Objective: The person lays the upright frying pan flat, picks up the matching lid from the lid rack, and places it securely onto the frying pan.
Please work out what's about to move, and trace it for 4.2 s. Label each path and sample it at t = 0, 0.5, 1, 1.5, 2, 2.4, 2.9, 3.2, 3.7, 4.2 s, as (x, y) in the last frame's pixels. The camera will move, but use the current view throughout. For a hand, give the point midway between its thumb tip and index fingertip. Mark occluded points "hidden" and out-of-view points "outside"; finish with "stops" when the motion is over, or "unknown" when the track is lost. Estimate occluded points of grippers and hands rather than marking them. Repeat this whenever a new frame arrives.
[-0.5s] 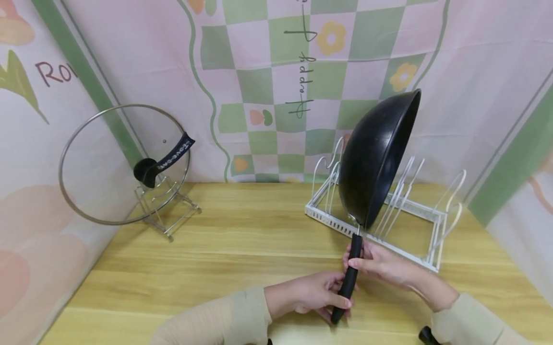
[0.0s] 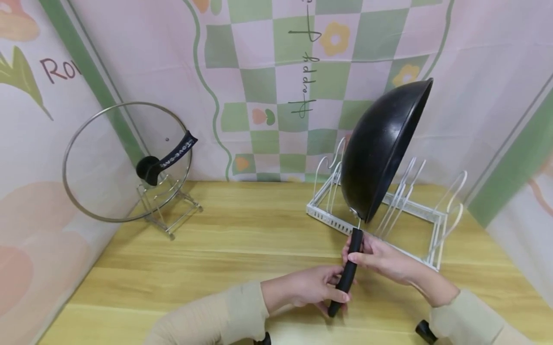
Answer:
black frying pan: (380, 160) (383, 155) (387, 149) (391, 140) (391, 128) (389, 114) (385, 102) (375, 98) (360, 97) (342, 96)
left hand: (365, 291) (362, 288) (358, 283) (358, 281) (352, 280) (351, 276) (348, 275) (348, 272) (345, 270) (342, 265)
right hand: (359, 253) (357, 251) (356, 247) (355, 247) (350, 242) (349, 238) (345, 230) (341, 229) (336, 227) (330, 225)

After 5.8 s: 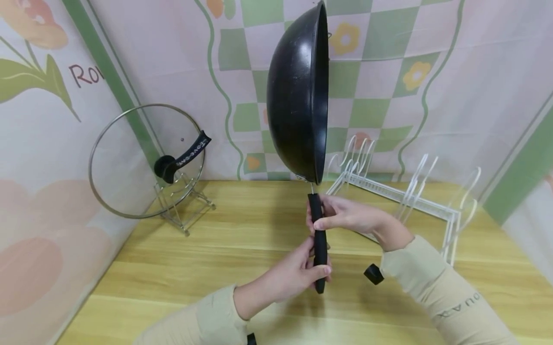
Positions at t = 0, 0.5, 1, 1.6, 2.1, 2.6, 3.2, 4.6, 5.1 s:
black frying pan: (300, 105) (292, 113) (278, 123) (276, 128) (275, 134) (271, 138) (262, 148) (256, 170) (256, 175)
left hand: (343, 259) (339, 258) (336, 260) (336, 262) (336, 264) (337, 266) (338, 268) (342, 278) (343, 280)
right hand: (323, 223) (318, 224) (312, 227) (309, 225) (308, 224) (308, 227) (305, 230) (306, 244) (306, 246)

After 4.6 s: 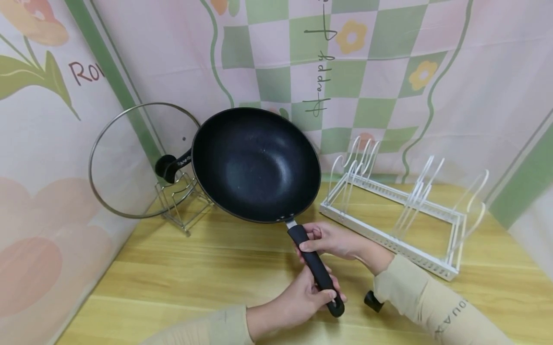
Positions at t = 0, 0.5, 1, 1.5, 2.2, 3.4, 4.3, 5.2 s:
black frying pan: (258, 171) (259, 176) (258, 179) (260, 182) (264, 184) (269, 189) (271, 194) (270, 198)
left hand: (346, 281) (348, 284) (349, 284) (348, 283) (352, 285) (351, 285) (351, 285) (358, 284)

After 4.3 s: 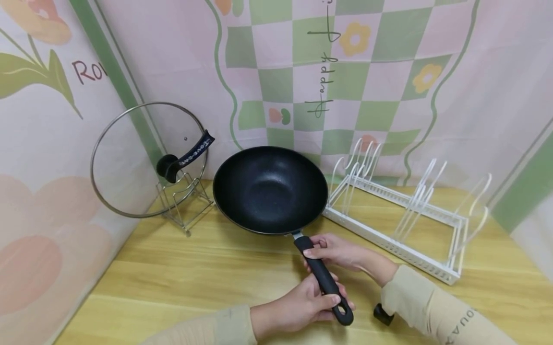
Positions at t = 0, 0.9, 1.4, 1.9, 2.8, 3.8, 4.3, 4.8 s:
left hand: (352, 288) (358, 287) (362, 288) (364, 287) (368, 280) (376, 273) (378, 268) (373, 260)
right hand: (315, 255) (318, 255) (320, 255) (321, 254) (323, 250) (326, 245) stops

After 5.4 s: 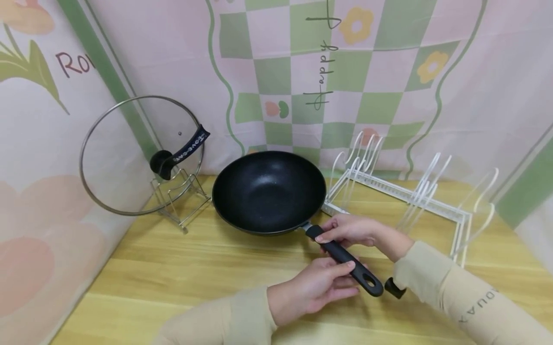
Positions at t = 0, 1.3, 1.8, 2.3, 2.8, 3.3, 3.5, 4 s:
left hand: (369, 262) (315, 236) (290, 215) (248, 191) (220, 185) (193, 187) (186, 186) (189, 185)
right hand: (330, 243) (336, 233) (336, 217) (308, 196) (281, 197) (257, 199) (247, 201) (214, 215)

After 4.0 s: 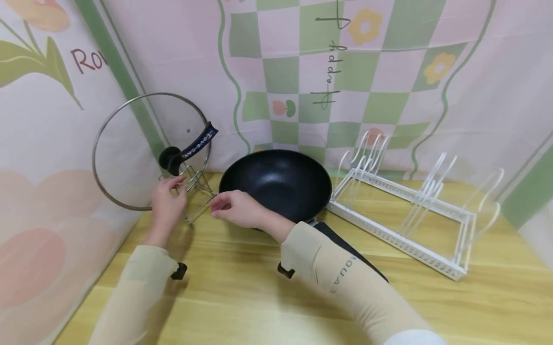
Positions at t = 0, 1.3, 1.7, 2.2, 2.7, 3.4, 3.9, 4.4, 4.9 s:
right hand: (222, 212) (208, 217) (200, 218) (195, 218) (195, 219) (196, 226) (199, 224) (200, 226) (201, 229)

